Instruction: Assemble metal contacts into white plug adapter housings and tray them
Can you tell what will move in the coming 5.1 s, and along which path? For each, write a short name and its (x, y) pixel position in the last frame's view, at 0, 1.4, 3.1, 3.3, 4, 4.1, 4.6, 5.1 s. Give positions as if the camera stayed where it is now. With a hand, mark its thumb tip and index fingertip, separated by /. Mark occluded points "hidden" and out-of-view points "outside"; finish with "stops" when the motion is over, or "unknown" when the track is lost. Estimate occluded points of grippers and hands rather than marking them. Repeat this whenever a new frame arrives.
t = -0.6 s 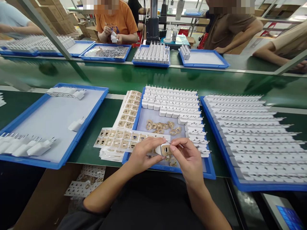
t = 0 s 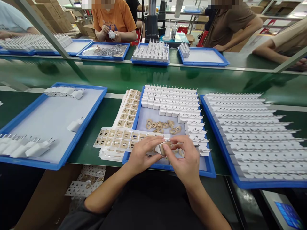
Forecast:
white plug adapter: (161, 148) (162, 146) (57, 120) (66, 123) stops
strip of tan stickers: (130, 140) (130, 140) (130, 140) (130, 140) (127, 146) (127, 146) (123, 145) (131, 143)
left hand: (164, 154)/(166, 141) (164, 152)/(167, 148) (65, 120)/(55, 119) (69, 119)/(63, 123) (145, 140)/(150, 133) (146, 137)/(149, 131) (147, 138)/(150, 129) (163, 115)/(164, 107)
right hand: (166, 145)/(169, 140) (170, 146)/(168, 145) (169, 133)/(169, 130) (168, 133)/(167, 130) (154, 137)/(149, 136) (150, 139)/(145, 139) (152, 142)/(150, 144) (170, 138)/(169, 138)

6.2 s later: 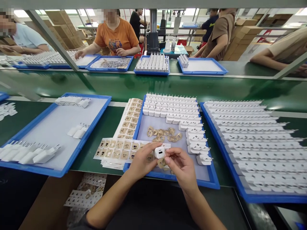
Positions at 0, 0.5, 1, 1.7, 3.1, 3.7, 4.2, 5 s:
tan square sticker film: (163, 162) (166, 156) (162, 155) (161, 156) (163, 155) (162, 159) (162, 161) (160, 157)
left hand: (161, 158)/(163, 145) (160, 161)/(163, 146) (161, 158)/(160, 148) (161, 158)/(161, 150) (159, 156)/(159, 153) (162, 159)/(160, 155) (162, 160)/(160, 157) (160, 159)/(157, 151)
right hand: (166, 157)/(167, 153) (172, 152)/(172, 149) (168, 151)/(168, 149) (165, 152)/(166, 150) (159, 155)/(159, 147) (165, 153)/(161, 150) (164, 154)/(159, 151) (165, 160)/(162, 161)

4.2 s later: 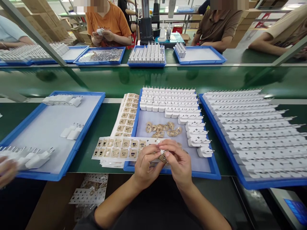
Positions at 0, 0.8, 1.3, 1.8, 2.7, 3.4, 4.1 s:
white plug adapter: (163, 155) (160, 151) (93, 127) (54, 152) (53, 160) stops
strip of tan stickers: (130, 149) (130, 149) (130, 149) (130, 149) (126, 152) (128, 150) (125, 144)
left hand: (163, 156)/(161, 155) (161, 155)/(157, 148) (98, 132)/(91, 125) (61, 157)/(51, 156) (160, 154)/(165, 134) (159, 155)/(167, 141) (169, 117)/(169, 108)
right hand: (165, 151)/(160, 148) (166, 157)/(163, 158) (169, 132)/(168, 126) (166, 137)/(166, 133) (164, 141)/(161, 136) (166, 150)/(162, 151) (177, 145)/(176, 144)

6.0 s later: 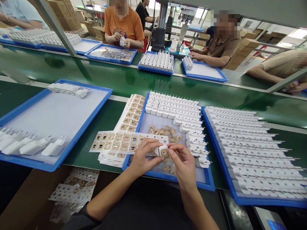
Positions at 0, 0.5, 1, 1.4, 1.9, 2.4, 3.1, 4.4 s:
tan square sticker film: (164, 153) (164, 153) (163, 153) (163, 152) (161, 151) (162, 153) (162, 154) (177, 149)
left hand: (164, 157)/(163, 145) (164, 157)/(163, 145) (164, 157)/(163, 145) (164, 157)/(163, 145) (162, 154)/(162, 146) (162, 155)/(159, 148) (162, 155)/(160, 151) (160, 152)/(157, 140)
right hand: (170, 150)/(170, 150) (170, 150)/(170, 150) (169, 150)/(170, 150) (167, 149)/(169, 148) (165, 148)/(166, 147) (162, 153)/(162, 145) (166, 150)/(163, 147) (179, 148)/(178, 145)

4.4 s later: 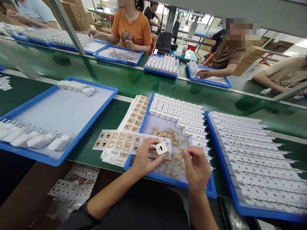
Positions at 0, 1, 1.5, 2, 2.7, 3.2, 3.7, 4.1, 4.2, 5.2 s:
white plug adapter: (161, 149) (77, 123) stops
tan square sticker film: hidden hidden hidden hidden hidden hidden hidden (159, 145) (160, 147) (180, 163)
strip of tan stickers: (132, 144) (132, 144) (133, 144) (131, 144) (131, 144) (132, 144) (136, 143) (134, 142) (134, 142) (143, 140)
left hand: (162, 155)/(161, 142) (82, 126)/(76, 121) (154, 152)/(157, 141) (152, 152)/(156, 142) (153, 151)/(156, 142) (153, 151)/(155, 147) (156, 161)/(161, 148) (157, 156)/(161, 155) (156, 156)/(159, 156) (187, 136)/(190, 129)
right hand: (182, 152)/(182, 148) (173, 145)/(171, 142) (159, 151)/(156, 146) (156, 153)/(154, 150) (160, 151)/(157, 150) (157, 148)/(158, 151) (168, 149)/(167, 151) (166, 155)/(161, 153) (166, 157)/(160, 155) (185, 170)/(180, 167)

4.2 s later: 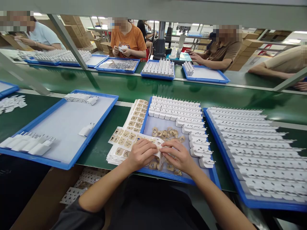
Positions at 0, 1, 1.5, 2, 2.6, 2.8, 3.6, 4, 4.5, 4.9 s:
white plug adapter: (187, 130) (187, 130) (187, 130) (159, 142) (163, 148) stops
tan square sticker film: (159, 144) (180, 158) hidden hidden (165, 156) (164, 157) (167, 151) stops
strip of tan stickers: (135, 142) (144, 140) stops
left hand: (156, 152)/(159, 152) (186, 133)/(188, 125) (189, 138)/(187, 129) (160, 144)/(157, 136) (164, 156)/(162, 143) (163, 155)/(160, 145) (165, 155)/(164, 144) stops
right hand: (165, 152)/(159, 151) (185, 165)/(180, 162) unknown

